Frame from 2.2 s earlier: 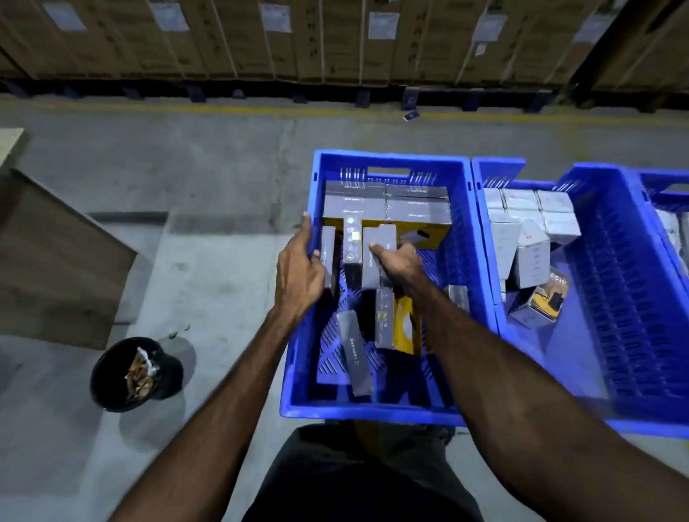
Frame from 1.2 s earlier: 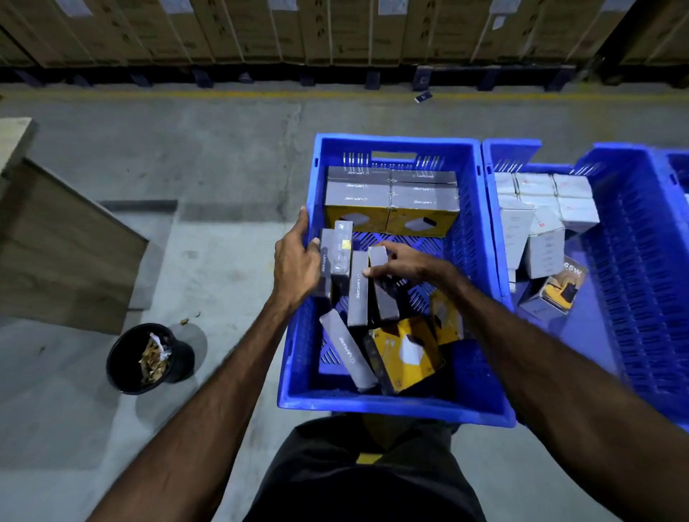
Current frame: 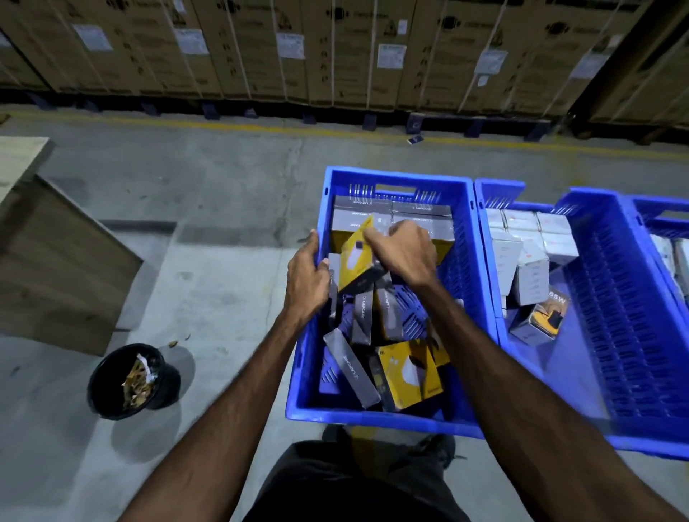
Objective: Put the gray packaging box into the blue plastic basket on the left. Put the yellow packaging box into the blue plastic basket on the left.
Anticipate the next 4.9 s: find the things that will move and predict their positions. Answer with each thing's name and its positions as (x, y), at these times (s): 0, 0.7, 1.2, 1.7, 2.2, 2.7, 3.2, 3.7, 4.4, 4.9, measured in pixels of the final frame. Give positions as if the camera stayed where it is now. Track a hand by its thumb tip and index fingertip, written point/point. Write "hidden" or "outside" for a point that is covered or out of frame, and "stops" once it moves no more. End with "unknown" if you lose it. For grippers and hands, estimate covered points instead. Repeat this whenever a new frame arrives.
gray and yellow packaging box: (360, 259) (386, 245) (371, 219) (394, 215) (388, 224) (384, 230) (386, 236) (375, 236) stops
gray and yellow packaging box: (333, 285) (333, 285) (333, 285) (333, 285) (333, 285) (333, 285) (333, 285) (333, 285) (355, 268) (369, 269)
left hand: (322, 263)/(315, 232) (341, 246)/(336, 231) (377, 236)/(364, 232) (389, 230)/(373, 213) (367, 240)/(354, 220) (371, 252)/(360, 221) (356, 245)/(359, 234) (362, 303)/(357, 281) (351, 286)/(339, 258) (363, 300)/(371, 269)
right hand: (368, 231)/(383, 255) (422, 266)/(427, 287) (390, 271)/(387, 269) (467, 266)/(469, 253) (470, 272)/(468, 262) stops

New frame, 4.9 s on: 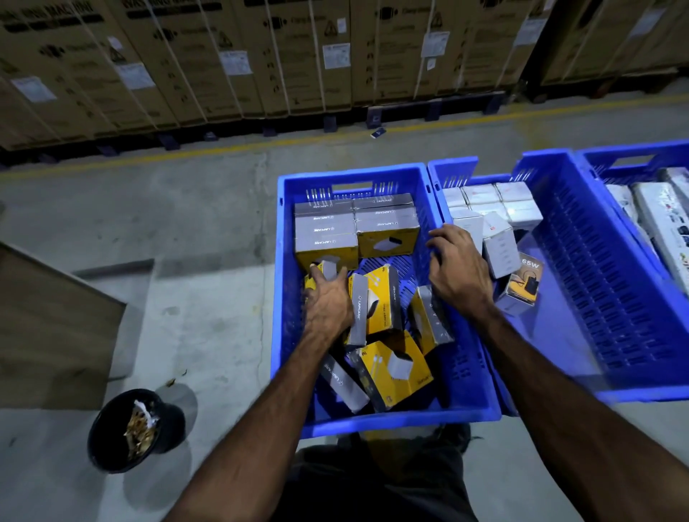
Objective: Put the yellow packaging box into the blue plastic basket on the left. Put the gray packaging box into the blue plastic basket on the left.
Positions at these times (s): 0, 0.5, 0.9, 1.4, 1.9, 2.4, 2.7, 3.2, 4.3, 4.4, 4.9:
gray and yellow packaging box: (322, 274) (326, 273) (352, 270) (377, 244) (396, 219) (401, 222) (401, 225) (394, 229) (383, 229) stops
gray and yellow packaging box: (356, 311) (356, 311) (356, 311) (356, 311) (356, 311) (356, 311) (356, 311) (356, 311) (343, 274) (343, 270) (335, 257)
left hand: (338, 304)/(342, 272) (322, 303)/(322, 253) (347, 295)/(347, 258) (367, 264)/(367, 223) (387, 239)/(385, 212) (402, 242)/(390, 226) (382, 251)/(386, 228) (382, 248)/(376, 224) (339, 292)/(339, 264) (330, 283)/(336, 268) (335, 252)/(328, 241)
right hand: (439, 255)/(433, 248) (437, 254)/(433, 246) (408, 257)/(425, 230) (401, 262)/(418, 235) (426, 237)/(441, 219) (429, 236)/(439, 222) (429, 236)/(439, 224) stops

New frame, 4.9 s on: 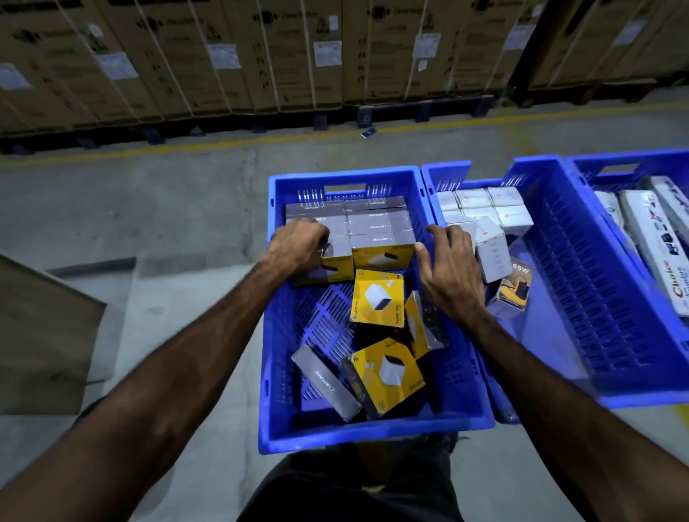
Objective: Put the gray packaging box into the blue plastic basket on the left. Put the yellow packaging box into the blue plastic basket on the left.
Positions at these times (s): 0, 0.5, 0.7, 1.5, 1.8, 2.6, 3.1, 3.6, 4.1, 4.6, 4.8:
gray and yellow packaging box: (378, 298) (378, 298) (378, 298) (387, 270) (388, 268) (392, 255) (393, 258) (384, 254) stops
gray and yellow packaging box: (423, 324) (423, 324) (423, 324) (423, 324) (423, 324) (423, 324) (423, 324) (430, 325) (397, 302) (359, 291) (363, 289)
left hand: (327, 255)/(320, 244) (328, 274)/(315, 257) (332, 284)/(324, 272) (387, 290)/(375, 269) (384, 281)/(380, 255) (381, 262)/(372, 247) (378, 265)/(375, 249) (447, 362)/(418, 285) (408, 302)/(379, 270) (352, 278)/(352, 287) (352, 276)/(352, 284)

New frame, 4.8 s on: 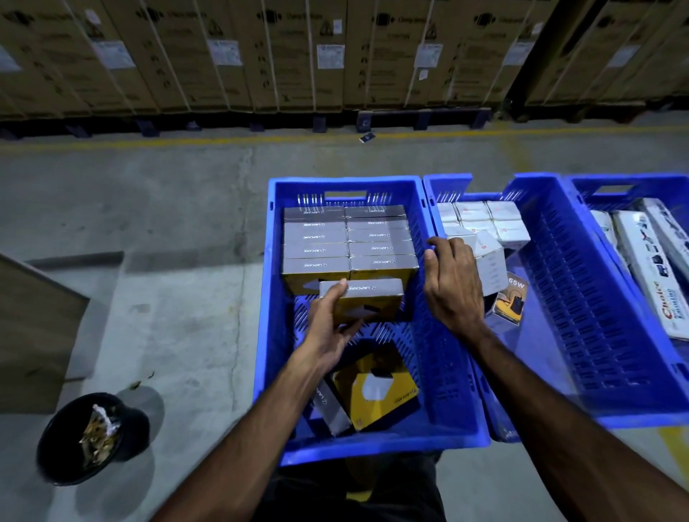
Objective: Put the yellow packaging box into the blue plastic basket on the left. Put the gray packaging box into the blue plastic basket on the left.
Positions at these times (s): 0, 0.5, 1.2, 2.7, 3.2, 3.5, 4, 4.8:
gray and yellow packaging box: (362, 298) (386, 282) stops
gray and yellow packaging box: (329, 407) (329, 407) (329, 407) (325, 288) (327, 290) (327, 285) (325, 283) (312, 287)
left hand: (350, 285)/(349, 293) (367, 278)/(368, 284) (371, 312)/(354, 303) (319, 293)/(304, 265) (314, 284)/(299, 266) (321, 275)/(298, 263) (334, 296)/(304, 266) (364, 370)/(347, 347)

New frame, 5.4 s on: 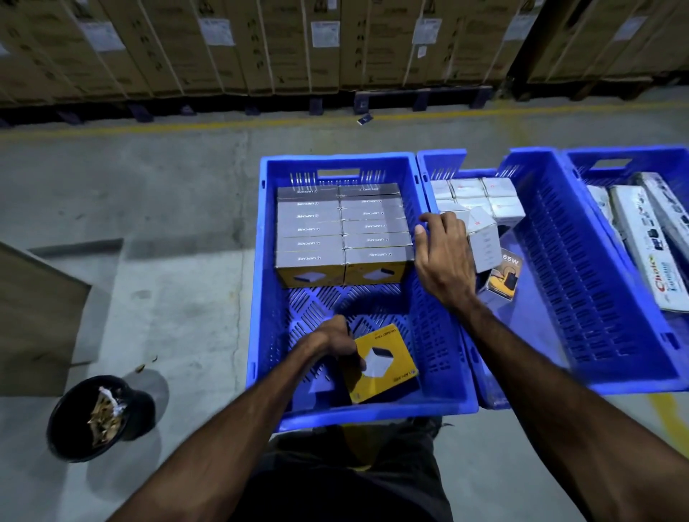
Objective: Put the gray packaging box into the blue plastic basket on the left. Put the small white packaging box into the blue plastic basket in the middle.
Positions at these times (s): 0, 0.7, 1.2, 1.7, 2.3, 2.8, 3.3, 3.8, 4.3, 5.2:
gray and yellow packaging box: (377, 363) (373, 296) (384, 265) (388, 270) stops
small white packaging box: (456, 215) (456, 215) (456, 215) (456, 215) (456, 215) (456, 215) (456, 215) (456, 215) (456, 215) (503, 342)
small white packaging box: (484, 240) (484, 240) (484, 240) (484, 240) (484, 240) (484, 240) (484, 240) (538, 253) outside outside
orange and gray 65W charger box: (502, 278) (502, 278) (502, 278) (502, 278) (502, 278) (502, 278) (559, 272) outside stops
left hand: (358, 362)/(349, 350) (354, 305)/(356, 282) (374, 277)/(369, 257) (361, 291)/(373, 261) (413, 309)/(408, 295) (471, 284)/(470, 282) (484, 269)/(481, 267) (475, 266)/(472, 268) stops
right hand: (422, 227)/(425, 225) (425, 225)/(424, 225) (426, 225)/(425, 225) (426, 225)/(424, 226) (437, 228)/(428, 226) (511, 272)/(510, 265) (498, 270)/(504, 236) (481, 290)/(478, 255) (541, 305)/(516, 309) (456, 304)/(458, 308)

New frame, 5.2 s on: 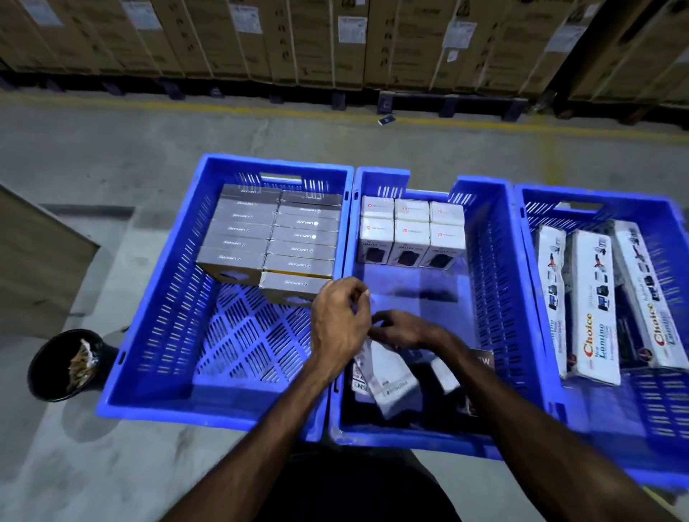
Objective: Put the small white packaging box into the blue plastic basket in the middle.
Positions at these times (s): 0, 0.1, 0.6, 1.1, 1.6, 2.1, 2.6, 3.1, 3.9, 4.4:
small white packaging box: (390, 377) (392, 383) (400, 390) (413, 308) (415, 292) (398, 286) (390, 255) (379, 261) (381, 253) (381, 253)
small white packaging box: (442, 376) (442, 376) (442, 376) (442, 376) (442, 376) (442, 376) (456, 365) (465, 359) (475, 334) (452, 298)
left hand: (364, 293)/(364, 297) (364, 292)/(364, 296) (365, 292)/(365, 299) (369, 289)/(370, 297) (392, 290)/(388, 293) (395, 308)/(378, 243) (384, 270)/(401, 231) (370, 250)/(396, 229) (410, 291)/(409, 250) (405, 285)/(394, 276)
right hand: (360, 328)/(373, 332) (369, 326)/(377, 331) (374, 379)/(396, 346) (433, 287)/(426, 296) (446, 280)/(427, 276) (399, 316)/(432, 271) (406, 326)/(436, 279) (440, 343)/(456, 313) (443, 336)/(459, 309) (453, 291)/(439, 295)

